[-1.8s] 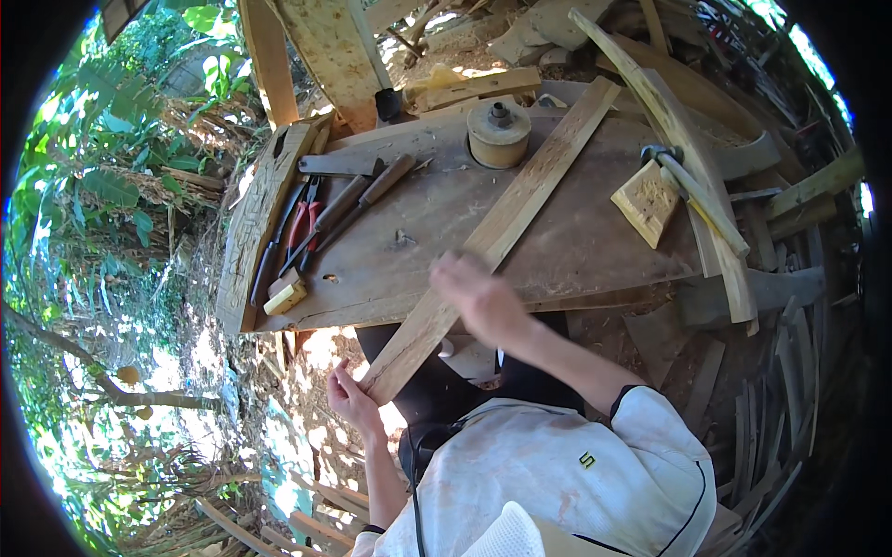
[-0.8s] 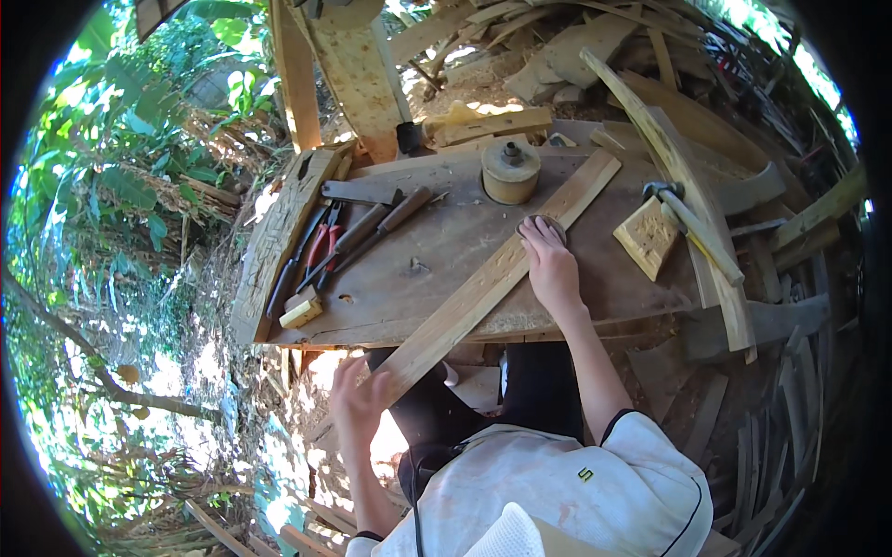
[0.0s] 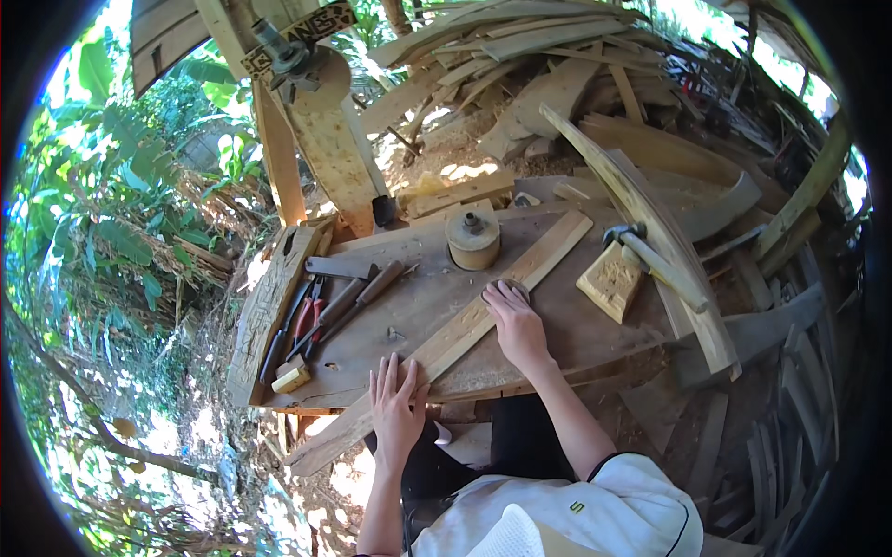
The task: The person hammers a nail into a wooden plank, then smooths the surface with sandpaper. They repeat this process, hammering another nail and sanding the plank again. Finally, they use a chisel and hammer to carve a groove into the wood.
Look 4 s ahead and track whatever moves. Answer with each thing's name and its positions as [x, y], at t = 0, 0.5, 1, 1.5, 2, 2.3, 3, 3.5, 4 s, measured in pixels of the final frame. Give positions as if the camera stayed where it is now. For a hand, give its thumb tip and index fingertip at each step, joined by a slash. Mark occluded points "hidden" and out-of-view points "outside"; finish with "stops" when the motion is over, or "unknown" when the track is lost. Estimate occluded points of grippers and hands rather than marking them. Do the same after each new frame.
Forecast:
long wooden plank: [446, 348] [460, 335] [434, 354] stops
round purple sandpaper disc: [509, 294] [541, 294] stops
claw hammer with wooden handle: [655, 262] [655, 262] [657, 264] [685, 202] [526, 326] [526, 313] [533, 307] [536, 304] [541, 303]
small metal nail: hidden hidden hidden hidden hidden hidden [388, 334] [417, 354] [416, 348]
right hand: [490, 308]/[487, 293] [613, 264]/[633, 239] [664, 285]/[682, 277] [675, 268]/[663, 257] [517, 374]/[511, 367] [518, 356]/[513, 355] [524, 349]/[517, 349] stops

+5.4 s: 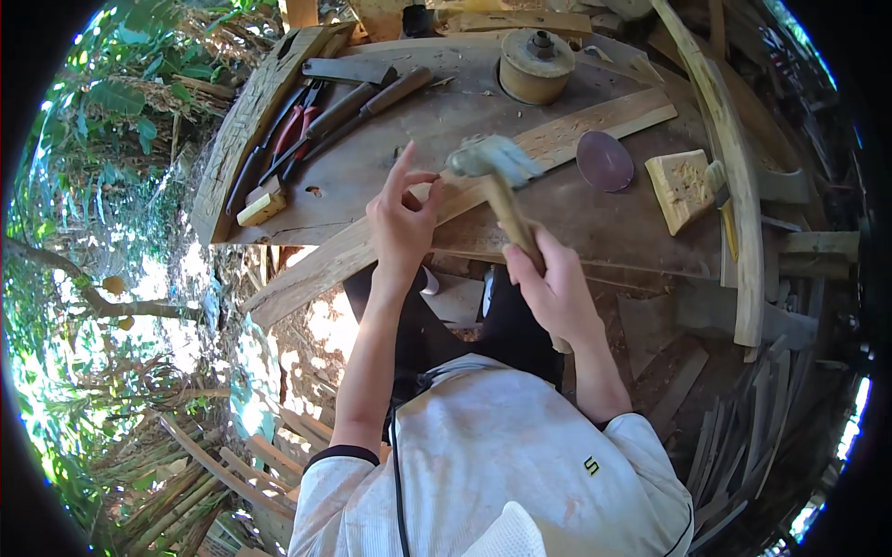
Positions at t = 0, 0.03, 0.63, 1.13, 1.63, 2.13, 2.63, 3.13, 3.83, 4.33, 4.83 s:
claw hammer with wooden handle: [509, 216] [506, 216] [489, 219] [487, 220] [487, 219] [518, 202] [520, 202] [519, 201] [500, 205] [488, 211] [490, 212]
left hand: [437, 186]/[416, 150] [438, 186]/[412, 145] [438, 189]/[398, 138] [434, 191]/[398, 138] [437, 190]/[405, 143] [432, 180]/[430, 174] [425, 178]/[423, 172] [428, 179]/[425, 175] [433, 181]/[410, 141] [433, 183]/[405, 137] [434, 181]/[403, 137]
right hand: [515, 252]/[513, 229] [508, 252]/[507, 230] [491, 248]/[494, 223] [486, 249]/[489, 223] [489, 246]/[491, 228] [516, 222]/[506, 219] [516, 220]/[509, 227] [514, 222]/[509, 227] [499, 237]/[499, 221] [487, 240]/[492, 219] [488, 236]/[495, 212]

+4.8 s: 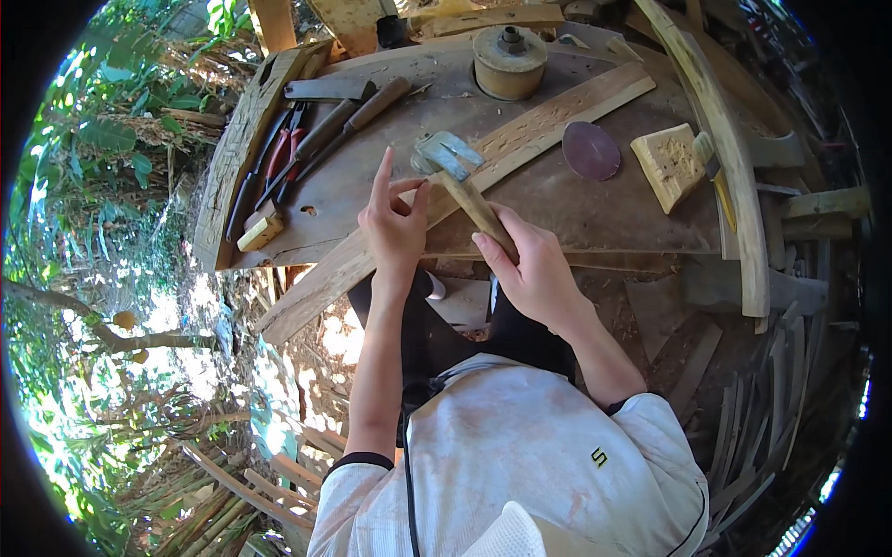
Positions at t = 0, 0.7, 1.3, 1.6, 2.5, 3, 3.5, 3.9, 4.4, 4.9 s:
claw hammer with wooden handle: [479, 212] [492, 209] [494, 209] [494, 209] [472, 216] [489, 209] [497, 210] [497, 209] [487, 209] [472, 215]
left hand: [424, 188]/[388, 148] [416, 182]/[412, 176] [416, 186]/[414, 179] [418, 184]/[416, 177] [420, 188]/[389, 147] [422, 187]/[409, 166] [414, 186]/[410, 182] [415, 187]/[412, 182] [419, 188]/[396, 155] [421, 190]/[390, 150]
right hand: [479, 236]/[484, 212] [492, 228]/[497, 219] [493, 228]/[499, 219] [493, 226]/[497, 218] [476, 243]/[483, 217] [488, 229]/[490, 211] [494, 228]/[498, 214] [495, 227]/[498, 214] [485, 237]/[488, 211] [476, 242]/[481, 216]

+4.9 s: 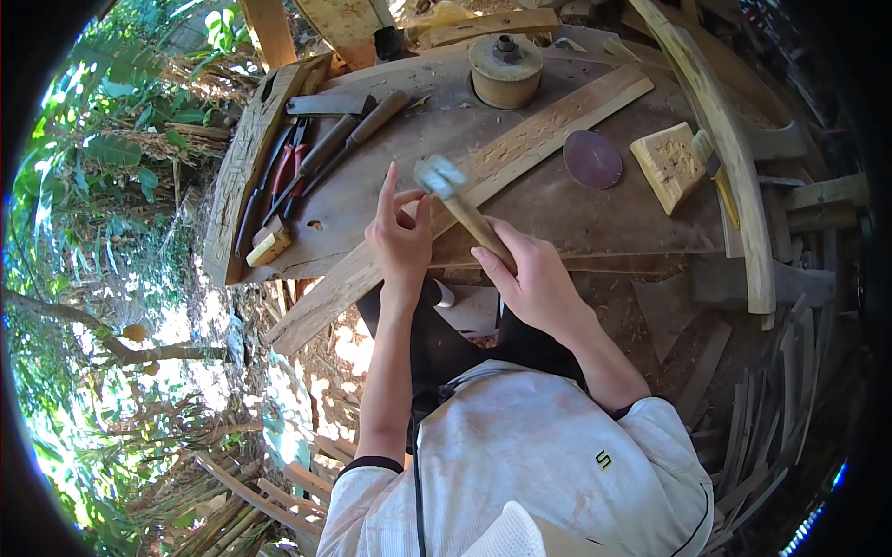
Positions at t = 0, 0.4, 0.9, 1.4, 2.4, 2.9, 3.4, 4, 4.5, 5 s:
claw hammer with wooden handle: [475, 226] [483, 218] [504, 210] [504, 211] [478, 228] [500, 221] [501, 221] [491, 220] [481, 227] [491, 219]
left hand: [425, 201]/[393, 163] [425, 199]/[399, 167] [416, 198]/[413, 191] [419, 197]/[417, 192] [426, 200]/[392, 162] [421, 194]/[419, 188] [417, 197]/[416, 191] [420, 198]/[402, 171] [422, 199]/[393, 165] [422, 197]/[415, 185]
right hand: [479, 252]/[484, 226] [484, 241]/[487, 219] [500, 230]/[501, 217] [500, 231]/[502, 218] [478, 251]/[482, 226] [498, 240]/[499, 222] [498, 242]/[500, 223] [487, 243]/[490, 212] [478, 249]/[481, 224] [490, 239]/[491, 222]

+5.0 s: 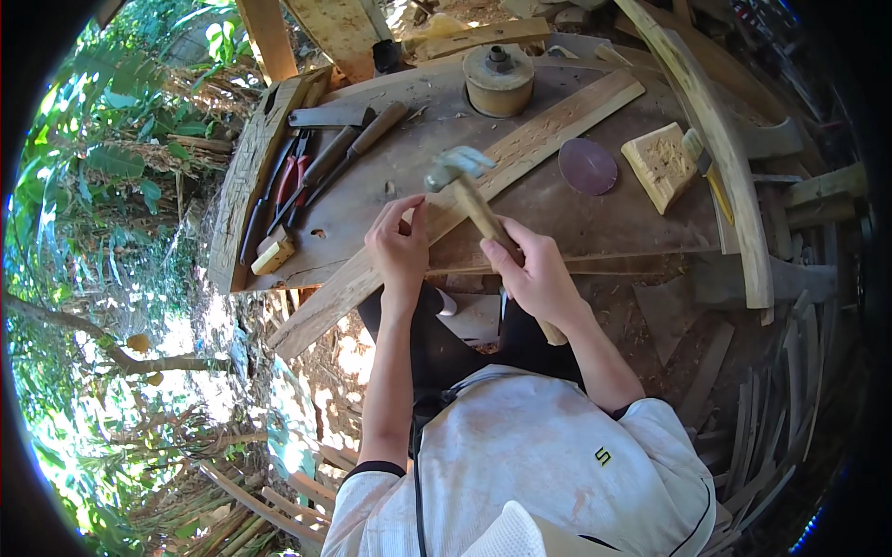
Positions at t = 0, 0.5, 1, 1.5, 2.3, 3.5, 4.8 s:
long wooden plank: [440, 214] [440, 214] [440, 214] [457, 198] [455, 198] [396, 249] [391, 279]
round purple sandpaper disc: [588, 167] [588, 167] [588, 167] [588, 167] [588, 167] [490, 158] [507, 160]
claw hammer with wooden handle: [486, 223] [520, 211] [524, 218] [632, 199] [676, 156] [687, 165] [687, 165]
left hand: [422, 205]/[414, 194] [418, 203]/[414, 201] [401, 191]/[387, 176] [347, 307]/[375, 304] [297, 319]/[315, 303] [242, 414]/[232, 385] [221, 513]/[204, 481]
right hand: [487, 243]/[488, 228] [517, 225]/[506, 224] [516, 224]/[512, 234] [614, 214]/[608, 194] [636, 186]/[650, 151] [476, 160]/[504, 106] [471, 197]/[474, 134]

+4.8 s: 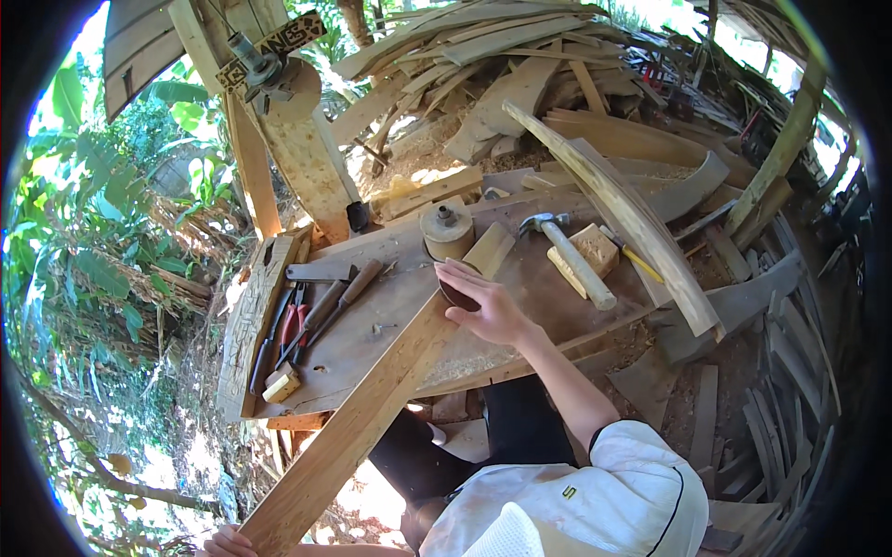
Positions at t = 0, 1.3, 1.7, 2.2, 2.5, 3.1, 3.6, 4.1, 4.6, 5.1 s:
long wooden plank: [390, 383] [367, 407] [364, 412] [360, 410] [363, 417] [365, 420] [372, 423] [346, 446] [304, 185] [499, 193]
round purple sandpaper disc: [459, 294] [450, 292] [450, 301] [433, 331] [437, 332] [419, 320] [471, 302] [461, 316] [450, 331] [438, 347]
left hand: outside outside outside outside/[202, 553] outside outside outside outside/[89, 489] [354, 417]/[341, 373] [428, 417]/[434, 400]
right hand: [438, 326]/[432, 279] [438, 312]/[427, 296] [441, 312]/[433, 301] [434, 343]/[422, 332] [437, 340]/[424, 329] [406, 329]/[393, 317] [462, 318]/[452, 304] [494, 361]/[476, 346] [488, 364]/[485, 354] [464, 338]/[453, 337]

